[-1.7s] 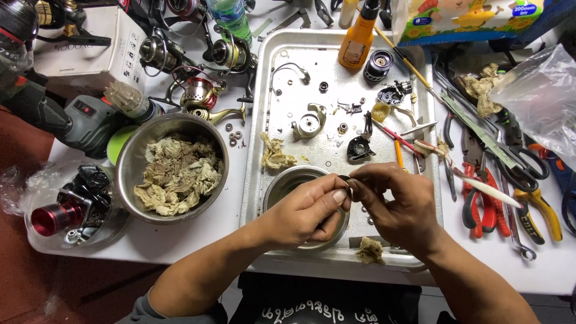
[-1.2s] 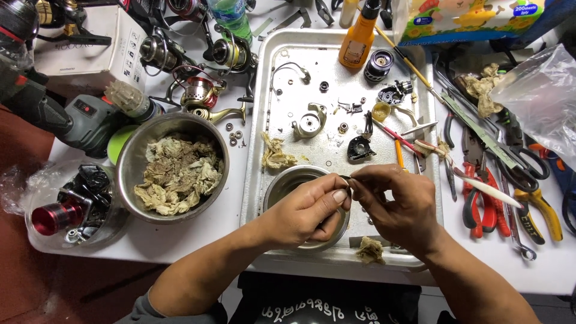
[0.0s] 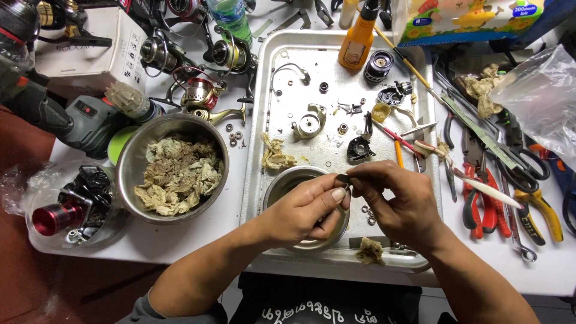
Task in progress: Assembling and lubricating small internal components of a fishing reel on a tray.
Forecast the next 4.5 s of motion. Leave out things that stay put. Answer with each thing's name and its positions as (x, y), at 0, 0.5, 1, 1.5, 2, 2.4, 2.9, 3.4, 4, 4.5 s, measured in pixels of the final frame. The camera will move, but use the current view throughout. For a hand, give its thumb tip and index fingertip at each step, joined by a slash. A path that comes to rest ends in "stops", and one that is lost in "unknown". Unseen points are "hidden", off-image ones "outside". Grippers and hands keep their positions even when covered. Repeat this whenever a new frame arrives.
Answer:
right hand: (357, 178)/(350, 171) (358, 177)/(357, 170) (357, 178)/(358, 175) stops

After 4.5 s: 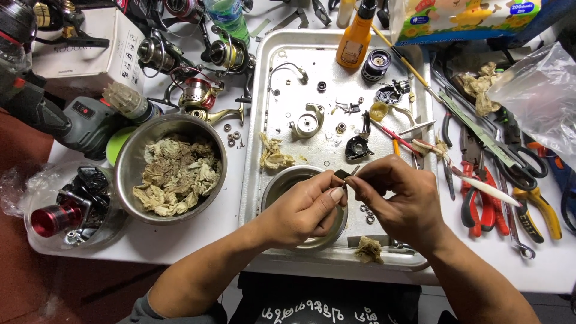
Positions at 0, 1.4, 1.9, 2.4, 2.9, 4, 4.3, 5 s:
small strip of sandpaper: (343, 175) (346, 170) (343, 174) (343, 172) (365, 162) (364, 166) (351, 171) (344, 179)
right hand: (353, 178)/(356, 175) (356, 176)/(359, 173) (353, 178)/(356, 175) (354, 177)/(357, 174) (366, 163)/(374, 162) (365, 169)/(373, 167) (362, 178)/(366, 174) (354, 180)/(357, 173)

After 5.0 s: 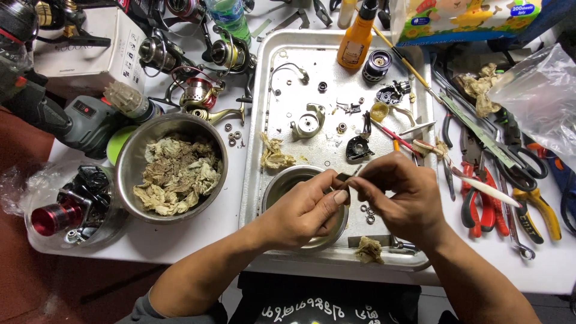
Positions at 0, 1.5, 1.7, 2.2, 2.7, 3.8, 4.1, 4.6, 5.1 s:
thin metal reel shaft: (353, 177) (348, 183) (348, 184) (348, 184) (349, 183) (355, 180) (355, 187) (357, 185) (353, 192)
small strip of sandpaper: (344, 178) (344, 177) (343, 177) (342, 177) (344, 175) (345, 178) (360, 163) (349, 178) (357, 175)
left hand: (342, 195)/(351, 203) (342, 197)/(356, 203) (343, 197)/(357, 203) (343, 196)/(357, 202) (345, 197)/(356, 204) (341, 193)/(353, 210) (344, 205)/(364, 211) (349, 202)/(363, 209) (344, 212)/(366, 204)
right hand: (354, 180)/(357, 173) (352, 183)/(349, 171) (353, 183)/(348, 170) (352, 181)/(347, 170) (352, 180)/(346, 168) (352, 185)/(347, 166) (366, 168)/(363, 163) (359, 185)/(354, 168) (358, 185)/(356, 147)

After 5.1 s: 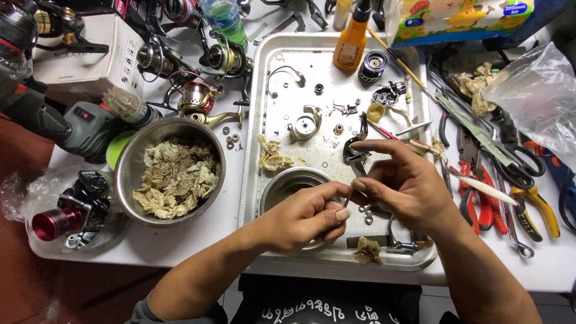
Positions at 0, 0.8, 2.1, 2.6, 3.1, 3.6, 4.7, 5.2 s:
thin metal reel shaft: (350, 193) (353, 189) hidden (303, 178) (283, 206) (289, 208) (292, 214) (281, 209)
small strip of sandpaper: (354, 176) (348, 183) (388, 142) (372, 181) stops
left hand: (341, 213)/(363, 205) (345, 211)/(348, 211) (325, 187)/(344, 184) (281, 180)/(291, 176) (267, 209)/(264, 208) (277, 209)/(275, 208) (281, 216)/(279, 213) (262, 210)/(248, 211)
right hand: (355, 185)/(352, 148) (355, 192)/(357, 198) (386, 150)/(382, 147) (376, 160)/(378, 149) (318, 218)/(317, 212) (304, 216)/(306, 212) (300, 222)/(300, 217) (309, 229)/(308, 211)

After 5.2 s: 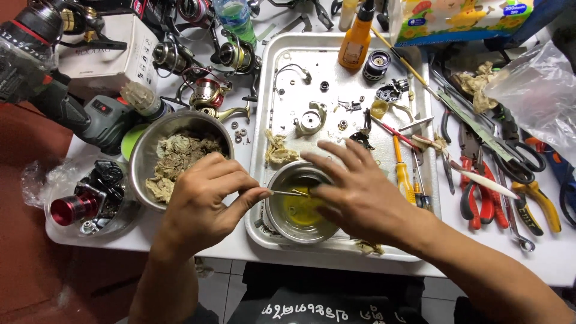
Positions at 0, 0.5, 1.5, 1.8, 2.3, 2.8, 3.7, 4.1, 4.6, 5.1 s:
thin metal reel shaft: (288, 193) (301, 186) (346, 184) (351, 184) (360, 184) (365, 177) (357, 169) (323, 133) (308, 132) (314, 145)
small crumpled stained tissue: (369, 247) (369, 241) (352, 183) (348, 184) (361, 184) (373, 187) (357, 174) (386, 173) (398, 210) (388, 210)
left hand: (270, 193)/(258, 194) (279, 182)/(278, 192) (343, 184)/(338, 187) (343, 176)/(340, 180) (343, 175)/(335, 180) (343, 167)/(334, 171) (348, 165)/(342, 168) (293, 124)/(289, 136) (279, 127)/(277, 135) (294, 137)/(291, 146)
right hand: (314, 216)/(313, 199) (369, 239)/(378, 238) (362, 187)/(356, 181) (354, 201)/(357, 188) (362, 193)/(359, 181) (376, 188)/(372, 185) (354, 178)/(359, 172) (389, 182)/(384, 165) (397, 220)/(413, 221) (399, 225)/(388, 216)

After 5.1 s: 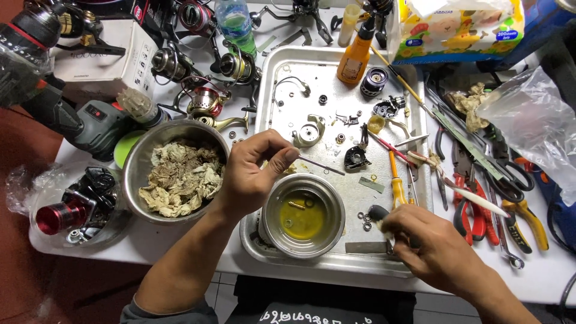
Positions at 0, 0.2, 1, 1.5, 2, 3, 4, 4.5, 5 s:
thin metal reel shaft: (320, 165) (322, 169) (335, 185) (319, 171) (327, 119) (318, 124) stops
small crumpled stained tissue: (385, 226) (392, 240) (358, 244) stops
left hand: (296, 153)/(292, 161) (299, 156)/(295, 164) (323, 177)/(323, 179) (314, 167)/(314, 166) (295, 143)/(297, 141) (305, 156)/(300, 147) (303, 161)/(293, 153) (299, 188)/(296, 185) (298, 193)/(298, 191)
right hand: (396, 241)/(385, 232) (392, 239)/(389, 238) (362, 213)/(367, 193) (332, 187)/(336, 181) (329, 120)/(336, 124) (335, 203)/(335, 195) (300, 208)/(304, 202) (314, 209)/(317, 203) (319, 203)/(317, 203)

